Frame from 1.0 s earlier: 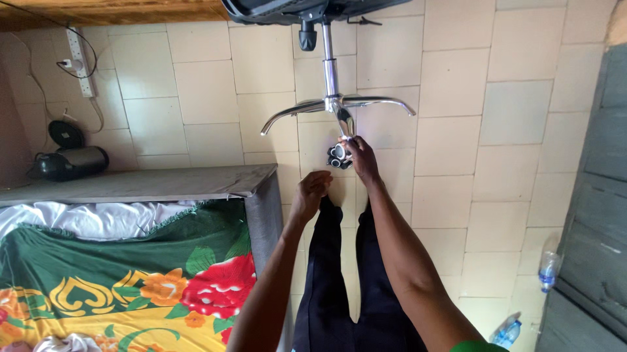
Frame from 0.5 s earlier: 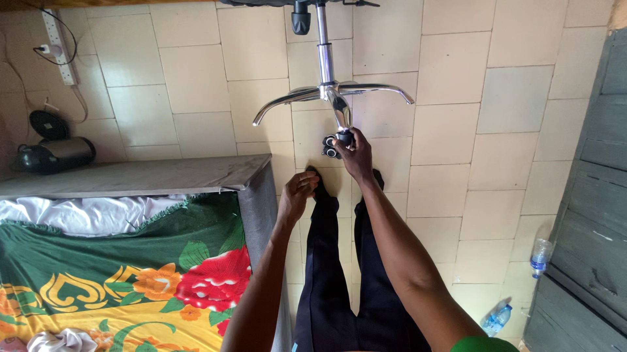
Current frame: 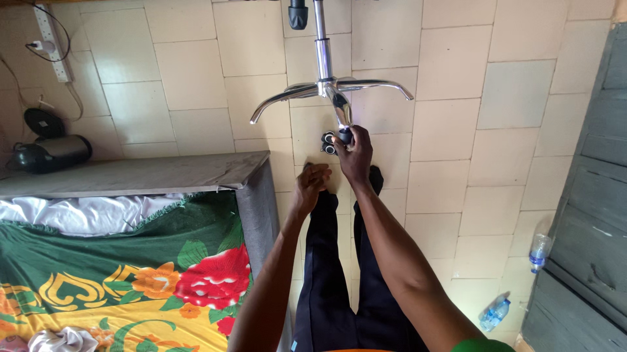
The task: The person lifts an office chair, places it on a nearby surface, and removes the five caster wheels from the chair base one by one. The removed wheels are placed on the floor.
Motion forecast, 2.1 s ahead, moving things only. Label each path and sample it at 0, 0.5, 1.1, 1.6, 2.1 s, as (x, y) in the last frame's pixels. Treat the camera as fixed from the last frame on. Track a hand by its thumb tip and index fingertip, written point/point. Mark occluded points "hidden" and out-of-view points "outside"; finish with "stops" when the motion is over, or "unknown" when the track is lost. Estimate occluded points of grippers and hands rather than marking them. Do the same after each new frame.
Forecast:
black caster wheel: (345, 136) (349, 138) (409, 156) hidden hidden
left hand: (321, 177)/(324, 167) (315, 176)/(318, 167) (394, 189)/(401, 180) outside unknown
right hand: (332, 140)/(346, 128) (347, 152)/(365, 128) (477, 253)/(476, 246) outside unknown

